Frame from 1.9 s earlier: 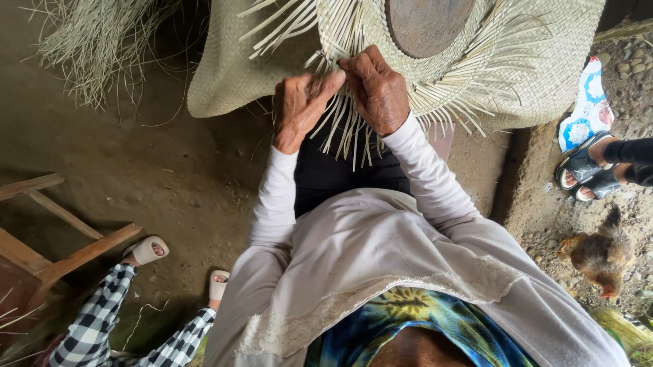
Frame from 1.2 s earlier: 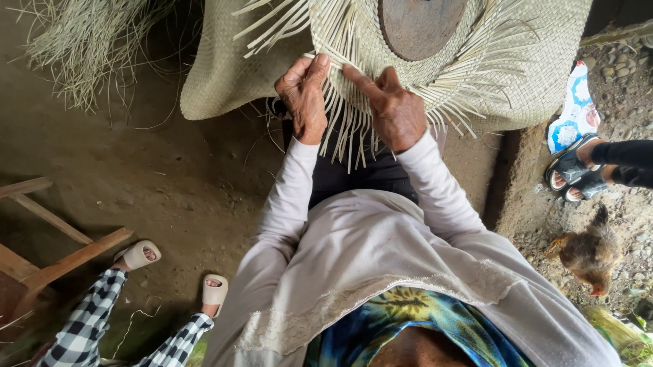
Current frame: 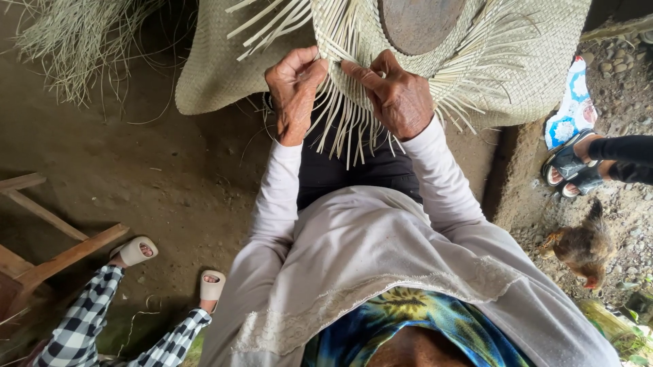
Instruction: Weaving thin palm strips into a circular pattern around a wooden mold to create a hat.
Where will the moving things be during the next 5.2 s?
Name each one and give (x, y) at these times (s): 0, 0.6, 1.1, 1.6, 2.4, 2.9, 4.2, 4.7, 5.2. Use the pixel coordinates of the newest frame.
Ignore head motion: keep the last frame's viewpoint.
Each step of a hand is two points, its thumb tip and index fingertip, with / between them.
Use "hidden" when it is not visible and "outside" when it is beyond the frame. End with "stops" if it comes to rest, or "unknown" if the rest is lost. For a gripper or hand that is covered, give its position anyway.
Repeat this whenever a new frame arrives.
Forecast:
left hand: (324, 65)/(319, 49) (326, 64)/(321, 50) (325, 64)/(320, 53) (326, 67)/(323, 56) (324, 70)/(322, 58) (320, 67)/(319, 51) (320, 61)/(305, 29) (312, 69)/(310, 67) (314, 56)/(308, 55)
right hand: (368, 78)/(345, 61) (370, 80)/(343, 63) (360, 73)/(341, 63) (360, 76)/(342, 66) (362, 79)/(338, 64) (352, 78)/(334, 60) (341, 62)/(338, 58) stops

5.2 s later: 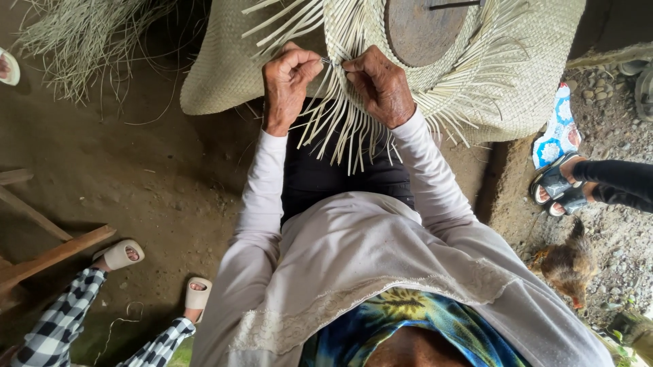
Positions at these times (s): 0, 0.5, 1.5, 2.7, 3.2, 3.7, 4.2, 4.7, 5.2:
left hand: (324, 62)/(317, 61) (320, 64)/(322, 66) (327, 67)/(324, 65) (329, 66)/(322, 52) (327, 57)/(315, 41) (337, 78)/(319, 103) (328, 64)/(329, 62) (327, 65)/(323, 65) (325, 61)/(323, 57)
right hand: (349, 72)/(347, 70) (351, 72)/(348, 71) (350, 74)/(347, 71) (347, 75)/(349, 77) (345, 74)/(343, 74) (345, 72)/(342, 70) (348, 79)/(339, 72) (390, 88)/(369, 76) (409, 96)/(409, 110)

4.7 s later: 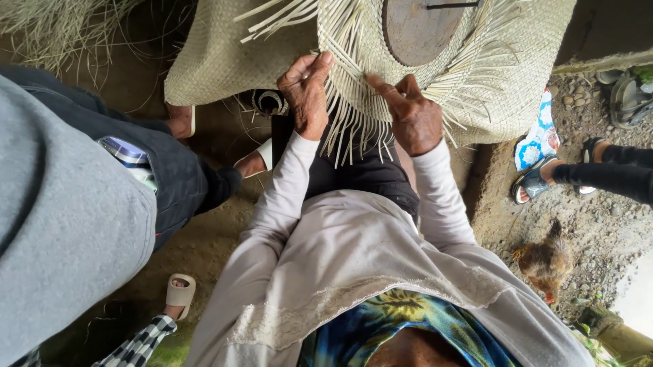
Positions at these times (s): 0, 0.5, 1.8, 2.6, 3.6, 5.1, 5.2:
left hand: (329, 59)/(325, 59) (327, 55)/(325, 51) (331, 67)/(328, 56) (331, 68)/(329, 56) (334, 73)/(332, 59) (327, 86)/(322, 82) (328, 75)/(322, 73)
right hand: (390, 86)/(370, 72) (409, 95)/(409, 108) (366, 78)/(346, 71) (365, 83)/(346, 70) (357, 78)/(341, 68) (358, 72)/(353, 72) (357, 71)/(352, 73)

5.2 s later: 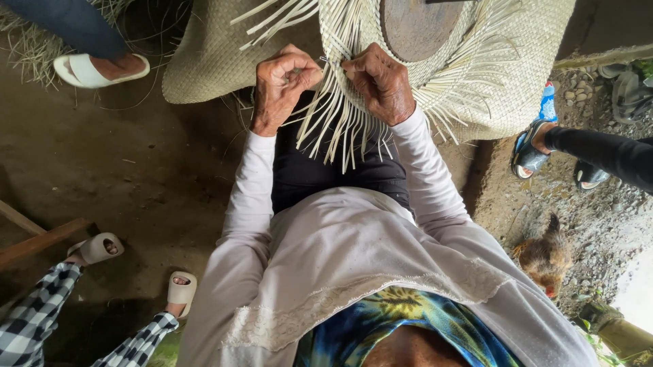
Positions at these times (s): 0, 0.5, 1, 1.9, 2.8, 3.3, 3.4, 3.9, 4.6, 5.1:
left hand: (321, 73)/(315, 71) (324, 63)/(318, 58) (330, 59)/(326, 43) (323, 59)/(325, 59) (319, 57)/(316, 54) (325, 67)/(320, 52) (325, 68)/(317, 53) (326, 68)/(320, 55) (326, 70)/(321, 56) (321, 71)/(318, 56)
right hand: (350, 68)/(345, 70) (350, 68)/(345, 69) (348, 69)/(343, 68) (343, 70)/(337, 67) (405, 87)/(393, 78) (366, 80)/(343, 68) (367, 80)/(343, 67) (362, 74)/(341, 67) (358, 80)/(341, 70) (355, 78)/(337, 68)

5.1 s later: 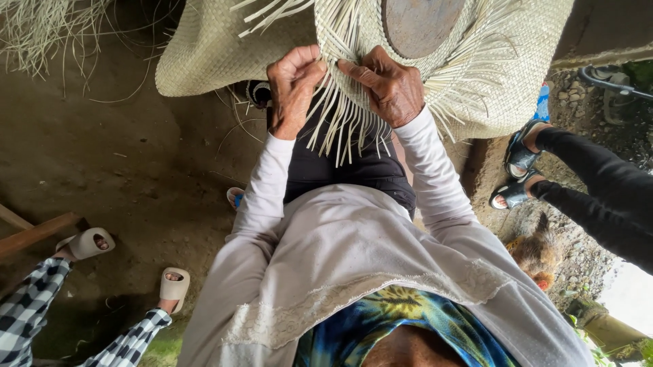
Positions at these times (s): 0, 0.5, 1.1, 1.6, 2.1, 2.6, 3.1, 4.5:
partly woven palm hat with loose strips: (418, 45) (419, 44) (416, 44) (419, 44) (417, 44) (419, 44) (419, 44) (419, 31)
left hand: (323, 66)/(321, 51) (322, 65)/(321, 51) (320, 64)/(321, 58) (325, 68)/(319, 48) (326, 59)/(324, 64) (312, 74)/(308, 73) (325, 63)/(319, 58) (324, 52)/(321, 56)
right hand: (358, 73)/(341, 63) (362, 76)/(341, 62) (352, 75)/(334, 60) (350, 66)/(341, 61) (346, 69)/(344, 68) (347, 67)/(344, 68) (347, 68)/(345, 68) (340, 72)/(331, 70)

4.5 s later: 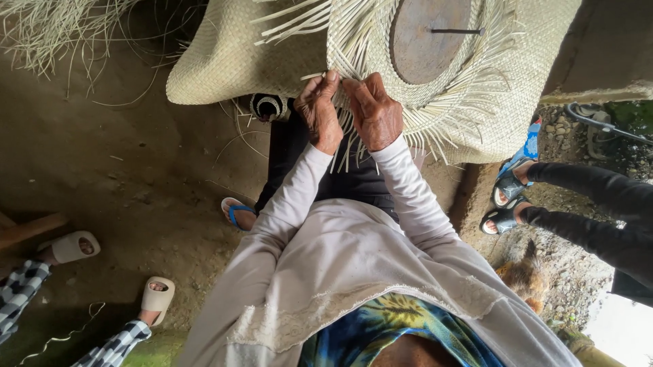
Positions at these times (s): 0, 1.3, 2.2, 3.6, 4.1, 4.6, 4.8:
partly woven palm hat with loose strips: (426, 59) (386, 55) (359, 58) (411, 59) (412, 57) (418, 56) (418, 57)
left hand: (337, 70)/(333, 73) (284, 70)/(286, 74) (261, 93)/(262, 86) (317, 80)/(320, 71) (321, 80)/(322, 73) (314, 76)/(306, 52) (329, 73)/(332, 79)
right hand: (353, 89)/(345, 87) (369, 128)/(366, 117) (303, 103)/(284, 93) (352, 89)/(332, 78) (345, 90)/(333, 78) (350, 82)/(342, 79) (349, 83)/(341, 80)

